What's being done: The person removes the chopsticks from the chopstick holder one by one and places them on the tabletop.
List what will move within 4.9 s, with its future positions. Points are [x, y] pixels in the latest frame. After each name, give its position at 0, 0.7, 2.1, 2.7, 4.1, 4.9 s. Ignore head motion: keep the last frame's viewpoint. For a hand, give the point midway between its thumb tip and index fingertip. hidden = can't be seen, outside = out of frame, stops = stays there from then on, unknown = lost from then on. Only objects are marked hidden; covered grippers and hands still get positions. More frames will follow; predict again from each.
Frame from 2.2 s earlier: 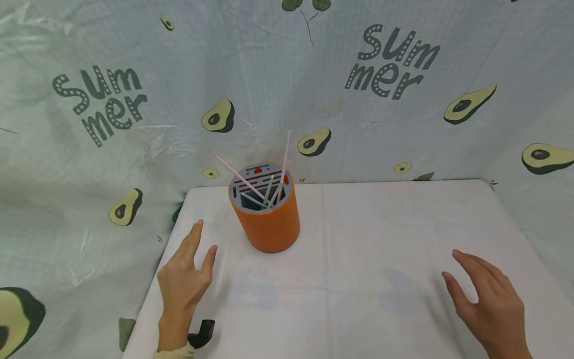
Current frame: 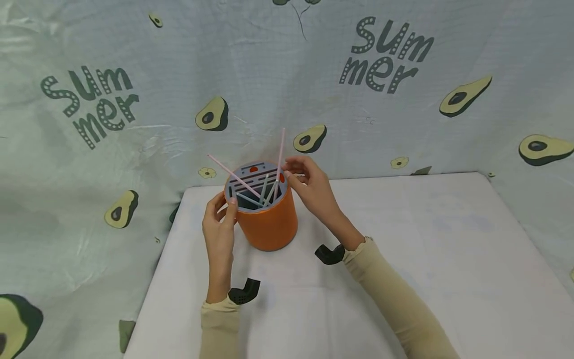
pink chopstick: [280, 166] [277, 166] [301, 149] [326, 146] [358, 218] [390, 245]
right hand: [281, 167] [272, 169] [298, 144] [325, 137] [357, 202] [387, 227]

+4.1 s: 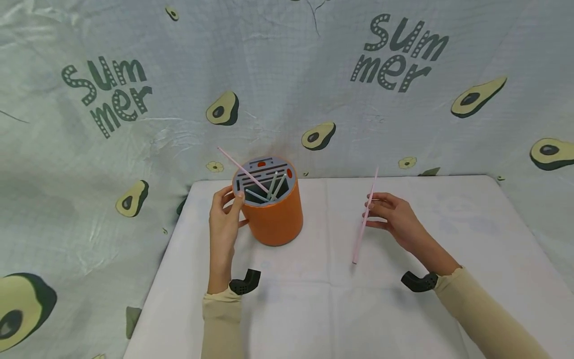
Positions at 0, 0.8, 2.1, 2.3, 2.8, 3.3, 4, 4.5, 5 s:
pink chopstick: [367, 214] [394, 239] stops
right hand: [365, 201] [394, 226] [394, 222] [387, 215] [357, 196] [324, 194] [284, 188] [273, 195] [273, 193]

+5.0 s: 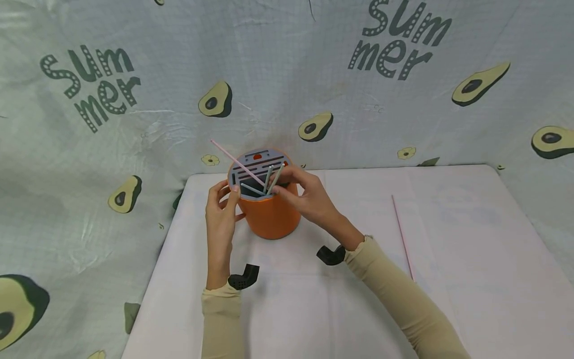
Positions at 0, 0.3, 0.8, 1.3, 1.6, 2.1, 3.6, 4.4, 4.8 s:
pale green chopstick: [276, 177] [280, 175] [294, 166] [319, 153] [331, 153] [336, 178] [381, 240] [384, 243] [383, 246]
right hand: [269, 188] [274, 180] [292, 163] [328, 140] [342, 134] [340, 152] [374, 210] [379, 215] [378, 216]

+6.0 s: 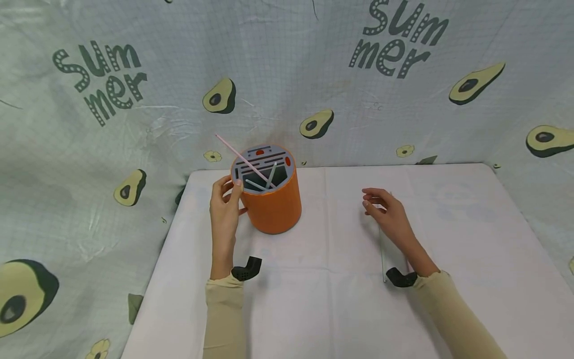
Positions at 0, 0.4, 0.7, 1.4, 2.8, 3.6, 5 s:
light blue chopstick: hidden hidden hidden hidden [270, 175] [276, 170] [334, 146]
right hand: [359, 197] [340, 196] [326, 193] [290, 181] [268, 181] [271, 175] [345, 125]

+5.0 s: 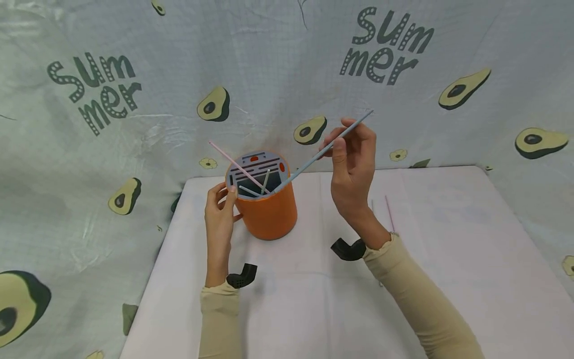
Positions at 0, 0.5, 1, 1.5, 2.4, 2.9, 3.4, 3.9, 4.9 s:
light blue chopstick: [323, 152] [344, 174] [351, 200] [352, 218] [354, 232] [355, 238] [355, 240] [361, 225] [361, 225]
right hand: [334, 131] [344, 150] [346, 170] [344, 190] [347, 208] [351, 214] [351, 216] [350, 215] [307, 197]

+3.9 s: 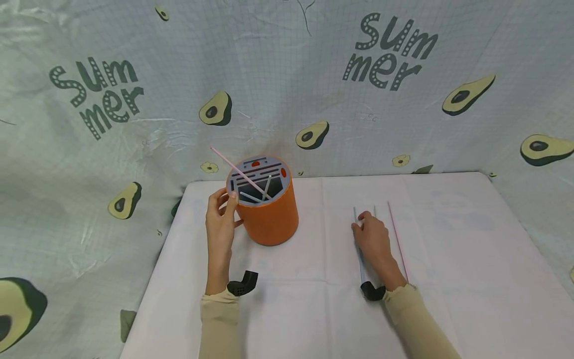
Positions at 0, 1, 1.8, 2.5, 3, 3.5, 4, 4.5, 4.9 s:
pale green chopstick: [267, 187] [267, 187] [267, 187] [265, 187] [266, 183] [272, 177] [290, 166] [326, 151] [348, 156]
right hand: [352, 221] [309, 202] [272, 197] [262, 194] [262, 189] [270, 176] [291, 158] [332, 141] [357, 140]

